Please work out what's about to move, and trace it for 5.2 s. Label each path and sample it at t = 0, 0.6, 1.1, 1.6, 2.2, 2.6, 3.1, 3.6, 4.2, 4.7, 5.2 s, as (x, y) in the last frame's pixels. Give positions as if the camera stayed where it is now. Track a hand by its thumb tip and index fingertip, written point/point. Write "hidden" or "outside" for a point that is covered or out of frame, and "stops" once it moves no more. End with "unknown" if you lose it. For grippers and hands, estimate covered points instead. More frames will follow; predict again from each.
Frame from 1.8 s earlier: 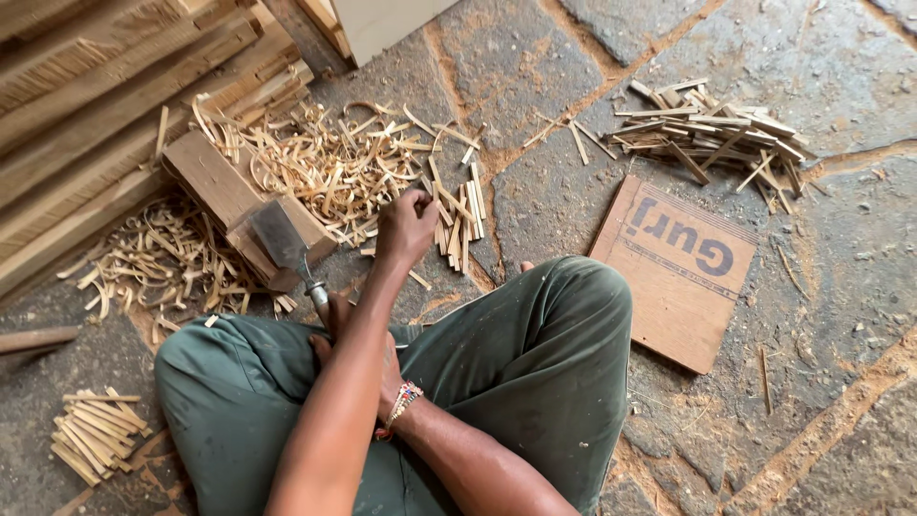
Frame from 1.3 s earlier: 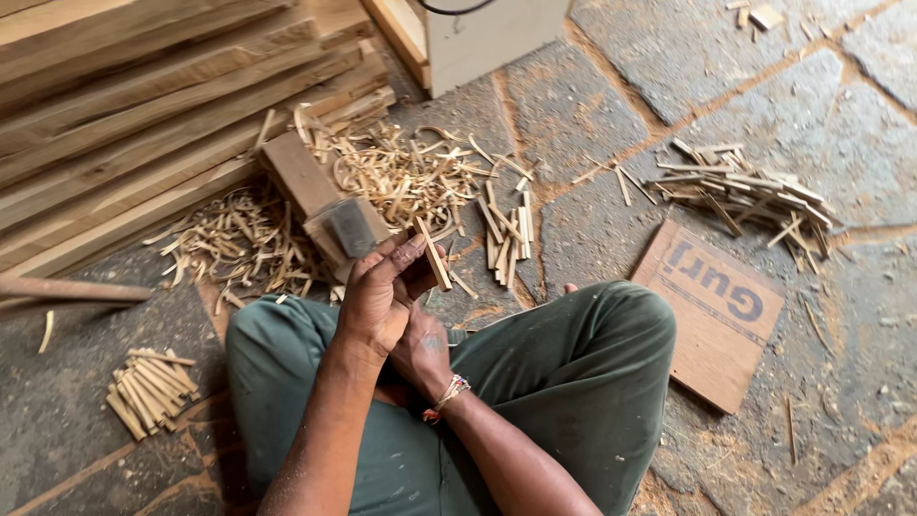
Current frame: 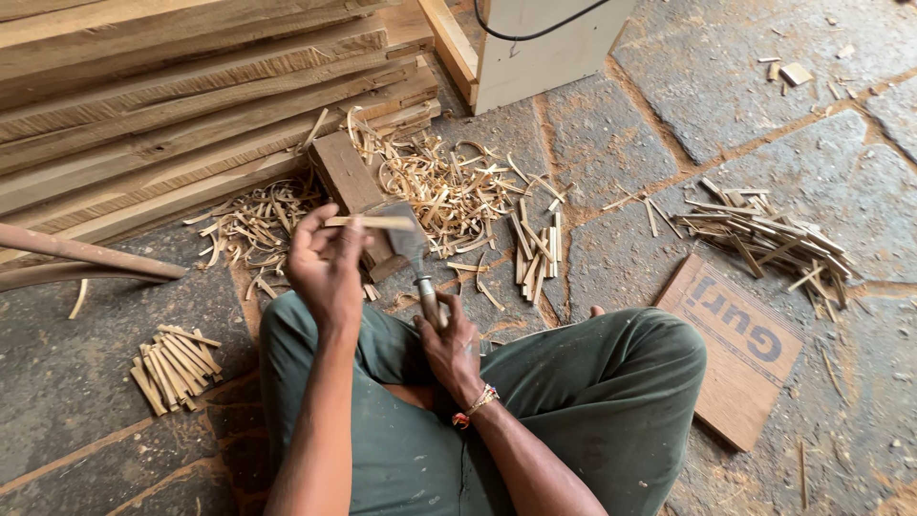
wide-bladed chisel: (417, 268) (426, 264) (430, 269) (428, 270) (436, 272) (448, 288) (451, 287) stops
thin wooden strip: (368, 222) (363, 239) (371, 239) (372, 238) (377, 245) (377, 238) (386, 234) (384, 237) (389, 231) stops
left hand: (351, 220)/(336, 212) (376, 247)/(365, 252) (376, 246)/(373, 253) (383, 244)/(367, 237) (374, 221)/(360, 224) (384, 231)/(374, 241) (389, 237)/(395, 236) (386, 245)/(390, 244) (409, 253)/(403, 249) (400, 251)/(398, 248) (400, 252)/(395, 248)
right hand: (418, 318)/(437, 297) (425, 315)/(447, 294) (425, 319)/(446, 299) (424, 321)/(447, 301) (442, 319)/(460, 296) (458, 338)/(475, 307) (458, 338)/(474, 309) (460, 335)/(475, 307) stops

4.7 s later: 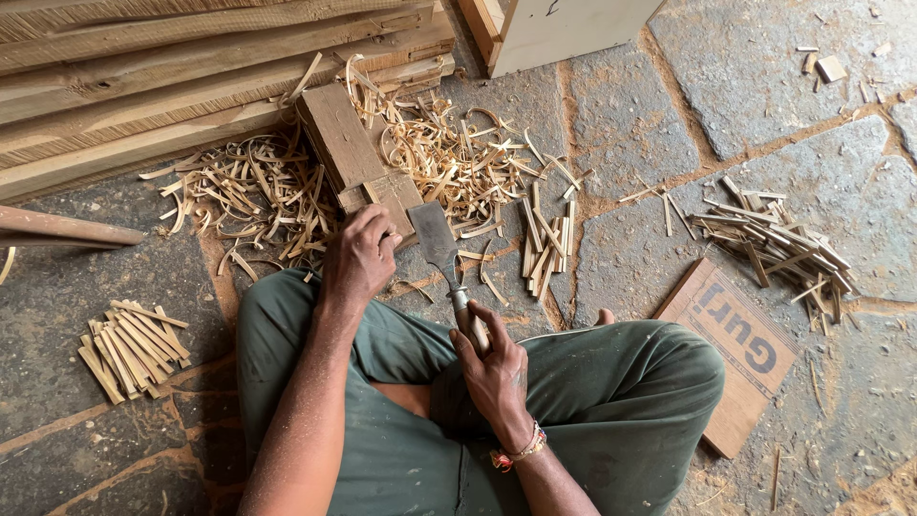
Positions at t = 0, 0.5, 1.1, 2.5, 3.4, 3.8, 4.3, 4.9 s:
wide-bladed chisel: (450, 277) (453, 276) (455, 300) (446, 292) (452, 322) (429, 313) stops
thin wooden strip: (380, 209) (381, 206) (376, 206) (361, 214) (342, 191) stops
left hand: (392, 234)/(389, 231) (392, 236)/(386, 231) (492, 296)/(480, 279) (358, 222)/(347, 217) (455, 277)/(438, 268) (476, 311)/(435, 315) (474, 305)/(433, 312) (476, 306)/(440, 307)
right hand: (455, 332)/(472, 304) (458, 329)/(473, 302) (478, 361)/(488, 331) (452, 344)/(461, 327) (466, 372)/(474, 343) (454, 374)/(459, 346) (449, 372)/(456, 343) (446, 370)/(451, 348)

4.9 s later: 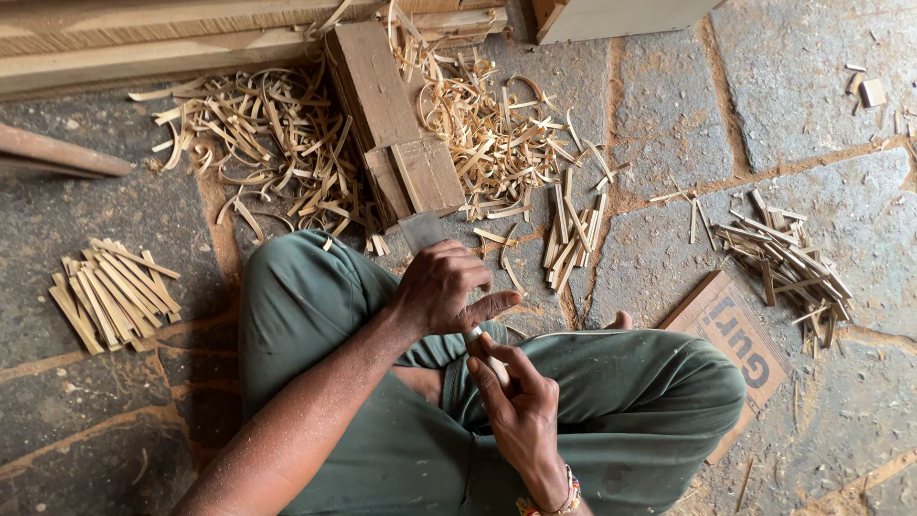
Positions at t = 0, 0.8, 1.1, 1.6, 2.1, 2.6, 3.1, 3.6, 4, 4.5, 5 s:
wide-bladed chisel: (458, 302) (481, 230) (500, 273) (515, 267) (528, 269) (528, 269) (550, 272) (492, 273) (488, 274) (469, 312) (464, 306)
thin wooden strip: (405, 178) (405, 178) (405, 178) (425, 152) (438, 134) (448, 121) (466, 191) (400, 182) (406, 185) stops
left hand: (516, 305)/(472, 297) (504, 278)/(512, 228) (519, 263)/(512, 234) (452, 159)/(448, 166) (449, 139)/(450, 157) (440, 132)/(435, 110) (447, 198)/(443, 207) (404, 188)/(391, 178) (408, 172)/(386, 166) (515, 317)/(474, 312) (516, 305)/(468, 303)
right hand: (474, 366)/(481, 342) (494, 302)/(503, 286) (512, 335)/(521, 310) (518, 326)/(525, 305) (528, 324)/(531, 306) (527, 324)/(529, 305) (548, 325)/(548, 308) (499, 330)/(505, 310) (497, 330)/(503, 310) (492, 376)/(497, 345) (494, 367)/(491, 341)

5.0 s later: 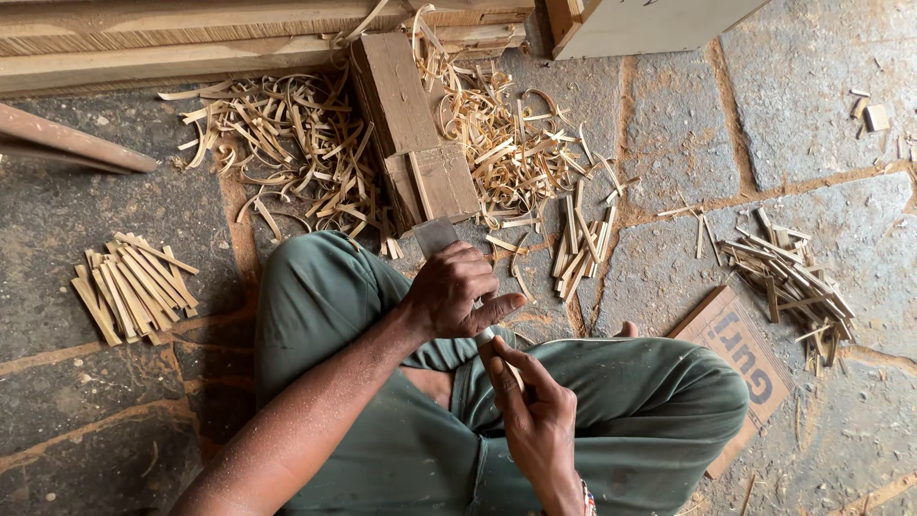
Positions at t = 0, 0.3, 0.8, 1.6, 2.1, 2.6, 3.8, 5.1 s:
wide-bladed chisel: (470, 305) (471, 306) (457, 250) (481, 294) (479, 289) (458, 233) (478, 237) (476, 239)
left hand: (521, 306)/(474, 303) (519, 329)/(506, 291) (488, 257)/(503, 216) (531, 315)/(519, 281) (514, 291)/(522, 258) (498, 226)/(503, 190) (410, 184)/(411, 189) (419, 185)/(412, 188)
right hand: (497, 365)/(495, 340) (492, 368)/(485, 358) (476, 307)/(473, 303) (507, 357)/(506, 336) (501, 345)/(497, 340) (475, 279)/(473, 274) (488, 281)/(487, 268) (484, 286)/(486, 275)

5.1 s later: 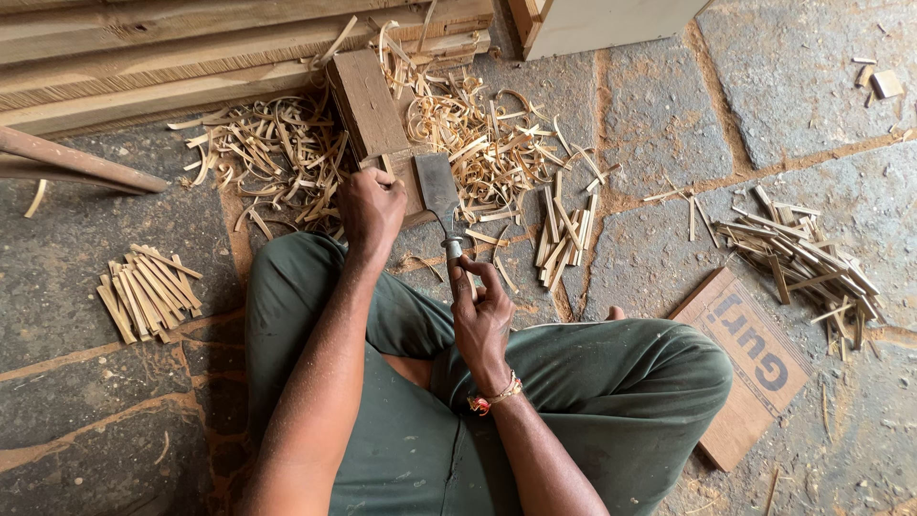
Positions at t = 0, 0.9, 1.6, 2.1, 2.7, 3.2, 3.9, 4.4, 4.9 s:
wide-bladed chisel: (449, 229) (453, 296) (448, 293) (434, 234) (457, 228) (451, 233) (490, 217) (480, 226) (453, 296)
left hand: (398, 185)/(393, 189) (502, 300)/(458, 297) (491, 290)/(478, 284) (463, 230)/(477, 178) (398, 185)/(389, 190) (391, 189)/(388, 194) (397, 190)/(392, 192) (402, 187)/(397, 191) (499, 315)/(465, 305)
right hand: (458, 273)/(462, 264) (480, 345)/(480, 328) (474, 344)/(474, 341) (445, 278)/(449, 283) (475, 275)/(474, 263) (464, 276)/(467, 266) (503, 265)/(503, 253) (498, 278)/(499, 264) (482, 353)/(481, 336)

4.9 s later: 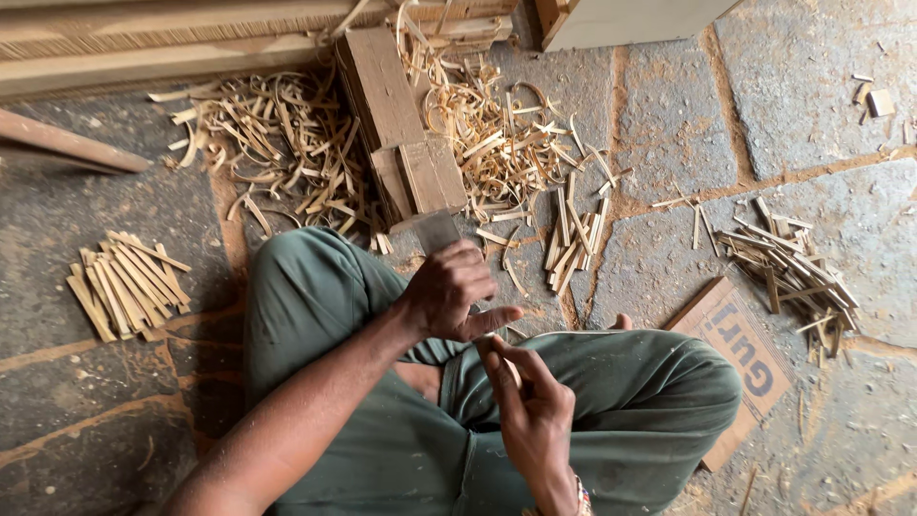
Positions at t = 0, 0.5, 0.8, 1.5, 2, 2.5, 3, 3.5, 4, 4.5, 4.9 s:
wide-bladed chisel: (466, 301) (464, 296) (465, 297) (445, 230) (470, 290) (463, 268) (471, 233) (472, 289) (451, 230) (481, 251) (477, 252)
left hand: (514, 324)/(476, 309) (515, 307)/(469, 302) (510, 304)/(504, 276) (490, 223)/(488, 193) (522, 313)/(483, 306) (507, 271)/(506, 252) (508, 243)/(502, 225) (521, 302)/(513, 280) (496, 228)/(498, 201) (426, 182)/(416, 181) (413, 180)/(408, 186)
right hand: (496, 362)/(494, 343) (490, 353)/(489, 338) (488, 357)/(488, 355) (463, 280)/(464, 273) (493, 352)/(493, 335) (478, 318)/(479, 321) (485, 284)/(484, 273) (488, 346)/(487, 339) (464, 276)/(466, 279) (497, 298)/(497, 285) (494, 300)/(493, 286)

